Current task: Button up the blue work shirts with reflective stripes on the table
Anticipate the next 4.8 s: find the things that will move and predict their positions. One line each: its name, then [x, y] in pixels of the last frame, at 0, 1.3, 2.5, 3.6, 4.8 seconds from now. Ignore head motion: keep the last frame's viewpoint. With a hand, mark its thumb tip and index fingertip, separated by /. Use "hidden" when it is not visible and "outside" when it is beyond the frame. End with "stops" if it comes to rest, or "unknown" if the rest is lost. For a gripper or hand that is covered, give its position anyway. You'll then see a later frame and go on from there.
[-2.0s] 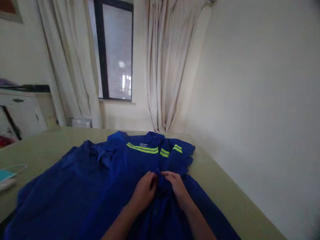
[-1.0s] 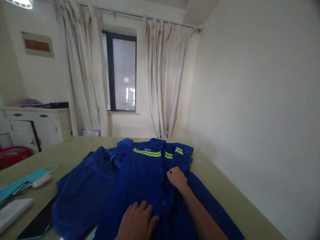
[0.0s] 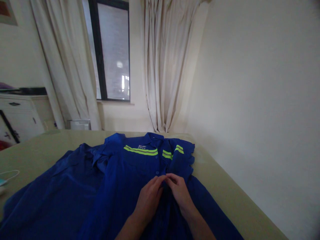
left hand: [159, 188]/[167, 177] [157, 188]/[164, 183] [154, 187]/[160, 185] [159, 183]/[160, 181] [148, 189]/[151, 176]
right hand: [164, 176]/[162, 177] [163, 186]/[161, 187] [162, 187]/[161, 185] [162, 182]/[160, 184] [217, 186]/[211, 181]

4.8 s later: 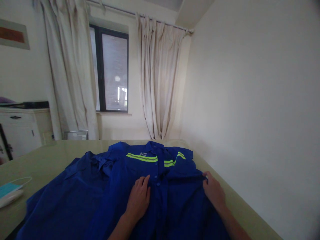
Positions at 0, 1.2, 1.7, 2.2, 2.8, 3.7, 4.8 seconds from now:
left hand: [149, 185]/[150, 175] [153, 179]/[153, 181] [155, 180]/[162, 176] [151, 179]/[157, 178] [152, 179]/[154, 181] [154, 179]/[157, 181] [153, 180]/[157, 181]
right hand: [205, 180]/[201, 177] [170, 166]/[170, 167] [168, 168]/[167, 168] [169, 174]/[163, 169] [155, 180]/[159, 183] [161, 178]/[157, 179] [160, 180]/[157, 180]

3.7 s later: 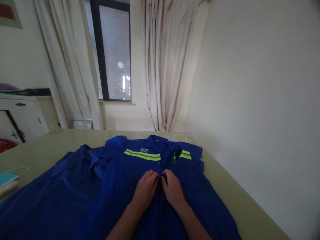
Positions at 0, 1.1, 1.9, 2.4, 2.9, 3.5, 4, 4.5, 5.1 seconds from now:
blue work shirt with reflective stripes: [159, 193] [158, 190] [159, 191] [159, 193] [158, 194] [158, 193] [157, 197] [160, 207] [163, 199]
left hand: [156, 178]/[160, 180] [155, 178]/[160, 179] [155, 175]/[159, 177] [155, 175]/[156, 178] [156, 174]/[159, 178] [156, 177]/[158, 177] [151, 176]/[153, 173] [154, 205]/[155, 187] [159, 177]/[161, 177]
right hand: [164, 177]/[160, 177] [163, 178]/[160, 178] [160, 176]/[158, 177] [161, 175]/[159, 176] [160, 177]/[159, 179] [161, 175]/[160, 176] [164, 177]/[161, 171] [164, 174]/[169, 172] [169, 169]/[165, 166]

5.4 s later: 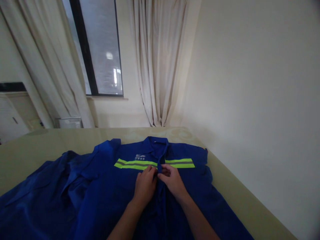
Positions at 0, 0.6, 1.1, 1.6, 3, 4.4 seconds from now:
right hand: [159, 173]/[157, 168] [162, 175]/[158, 177] [161, 174]/[158, 174] [161, 174]/[159, 176] [160, 174]/[156, 173] [162, 167]/[159, 170]

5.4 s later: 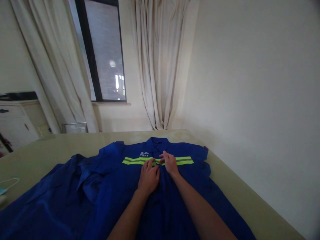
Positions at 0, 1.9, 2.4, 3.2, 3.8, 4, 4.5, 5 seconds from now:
blue work shirt with reflective stripes: [162, 192] [161, 204] [159, 193] [160, 185] [159, 195] [159, 193] [157, 186] [154, 178]
left hand: [158, 169]/[159, 169] [110, 185]/[113, 172] [167, 211]/[164, 189] [154, 176]/[156, 168] [132, 199]/[129, 181] [125, 194]/[118, 178] [163, 188]/[159, 174] [163, 189]/[159, 175]
right hand: [165, 150]/[160, 156] outside [154, 172]/[155, 161] [172, 220]/[166, 195] outside/[178, 221] [207, 222]/[202, 197] [200, 164]/[199, 163] [193, 154]/[193, 151]

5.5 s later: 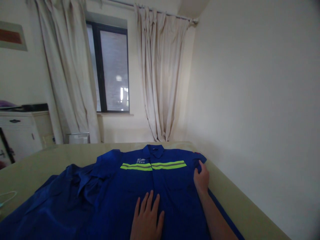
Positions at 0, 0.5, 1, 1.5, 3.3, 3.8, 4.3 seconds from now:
blue work shirt with reflective stripes: [153, 197] [154, 197] [154, 198] [155, 200] [157, 215] [160, 196] [162, 178]
left hand: [162, 211]/[159, 195] [162, 211]/[160, 195] [131, 177]/[130, 172] [111, 159]/[111, 160] unknown
right hand: [195, 167]/[196, 159] [185, 171]/[182, 168] [170, 176]/[173, 168] [171, 175]/[173, 168] outside unknown

